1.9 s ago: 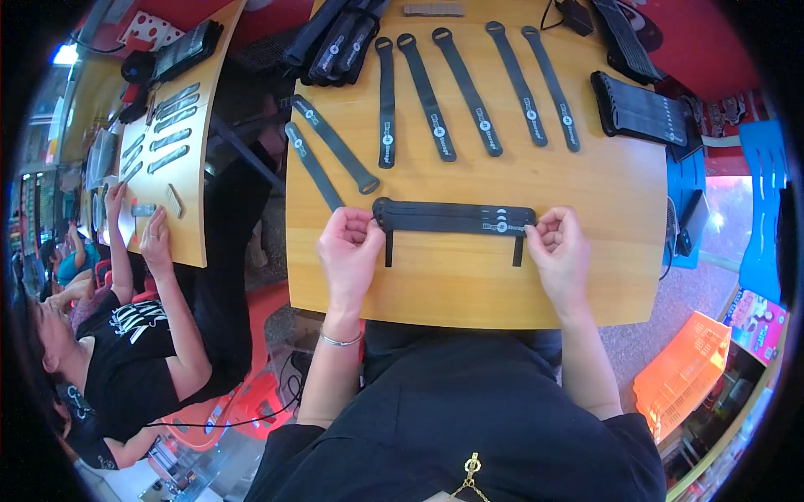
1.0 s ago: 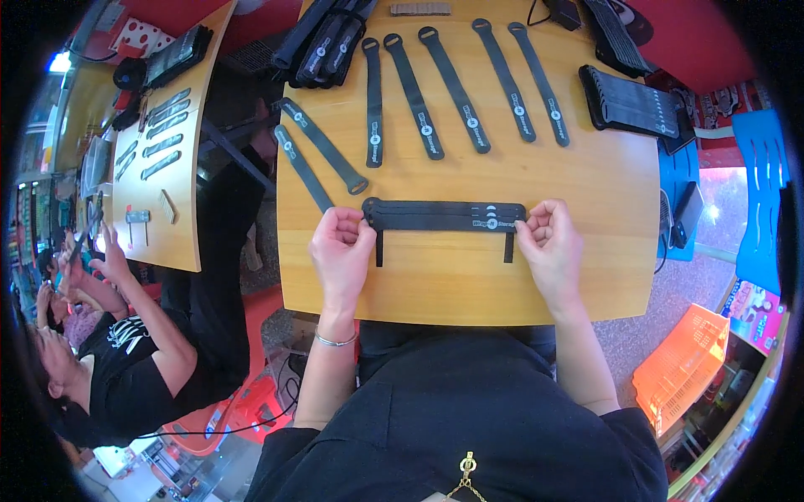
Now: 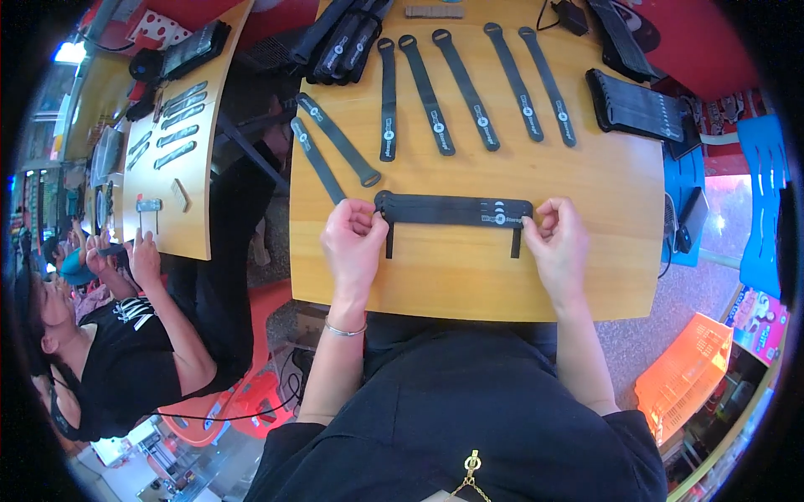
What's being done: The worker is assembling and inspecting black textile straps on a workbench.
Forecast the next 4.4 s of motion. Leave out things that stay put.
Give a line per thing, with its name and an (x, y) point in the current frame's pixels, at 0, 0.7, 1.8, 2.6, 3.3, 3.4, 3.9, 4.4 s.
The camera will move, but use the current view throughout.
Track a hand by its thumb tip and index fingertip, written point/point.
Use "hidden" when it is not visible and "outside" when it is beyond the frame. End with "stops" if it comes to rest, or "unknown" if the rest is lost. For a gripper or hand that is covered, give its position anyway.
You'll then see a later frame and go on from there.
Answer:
black strap with white logo: (319, 163) (319, 163) (292, 195) (440, 302) (450, 236) (451, 231) (455, 226) (454, 224)
left hand: (381, 213)/(375, 208) (457, 253)/(448, 200) (314, 216)/(294, 213) (418, 299)/(431, 288) (377, 227)/(383, 210) (377, 223)/(379, 208) (377, 217)/(379, 213) (378, 215)/(377, 211)
right hand: (531, 219)/(547, 212) (468, 280)/(484, 216) (553, 245)/(557, 228) (483, 322)/(488, 291) (535, 246)/(526, 236) (536, 240)/(530, 229) (536, 236)/(541, 224) (536, 231)/(541, 219)

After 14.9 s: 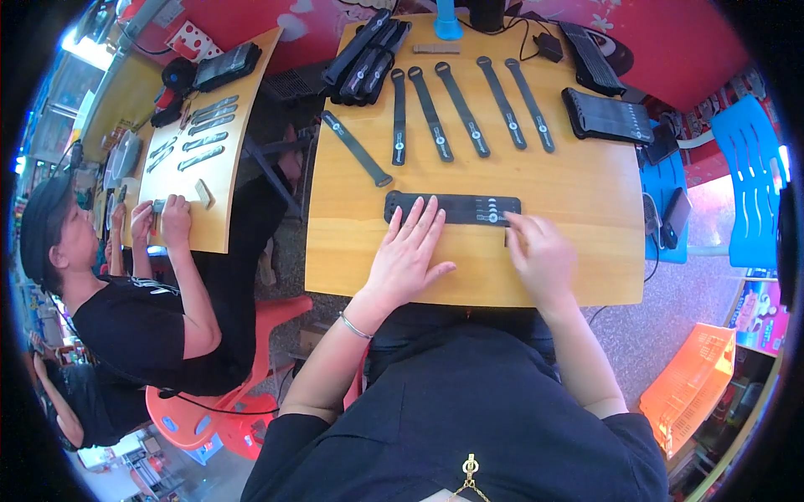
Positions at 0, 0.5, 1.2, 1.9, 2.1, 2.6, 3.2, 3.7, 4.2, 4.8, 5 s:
black strap with white logo: (357, 148) (357, 148) (357, 148) (357, 148) (357, 148) (312, 166) (446, 291) (453, 243) (451, 229) (451, 222) (452, 222)
left hand: (454, 260)/(443, 209) (454, 266)/(441, 212) (445, 265)/(427, 206) (416, 240)/(411, 202) (386, 189)/(375, 168) (298, 178)/(306, 176) (415, 275)/(422, 276) (400, 245)/(400, 236) (389, 231)/(393, 223) (387, 222)/(384, 216) (389, 221)/(386, 216)
right hand: (512, 230)/(515, 213) (469, 271)/(477, 221) (499, 255)/(508, 205) (482, 266)/(479, 217) (504, 255)/(506, 212) (532, 260)/(523, 249) (458, 319)/(451, 288) (526, 250)/(514, 243) (527, 234)/(527, 226) (527, 227)/(528, 220) (528, 227)/(529, 220)

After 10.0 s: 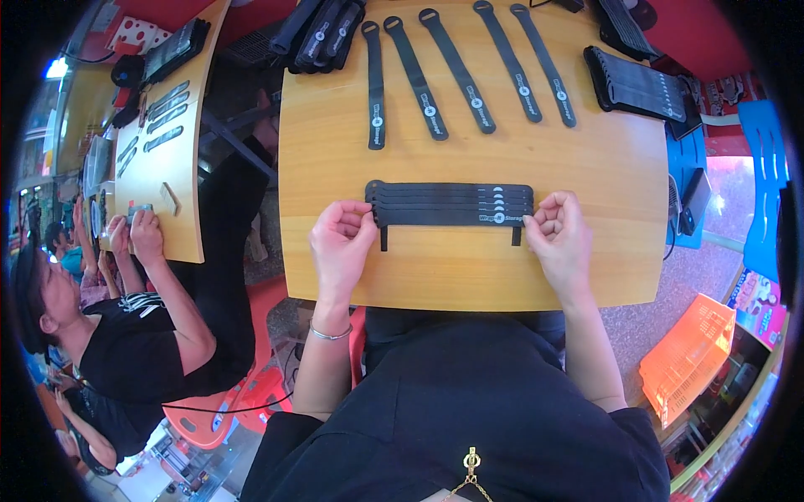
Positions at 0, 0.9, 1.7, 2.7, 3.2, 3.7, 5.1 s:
black strap with white logo: (548, 64) (548, 64) (548, 64) (548, 64) (572, 86) (446, 287) (449, 223)
right hand: (531, 216)/(547, 204) (531, 214)/(548, 196) (452, 284)/(468, 220) (564, 151)/(567, 136) (570, 104)/(575, 92) (513, 299)/(508, 285) (539, 225)/(543, 216)

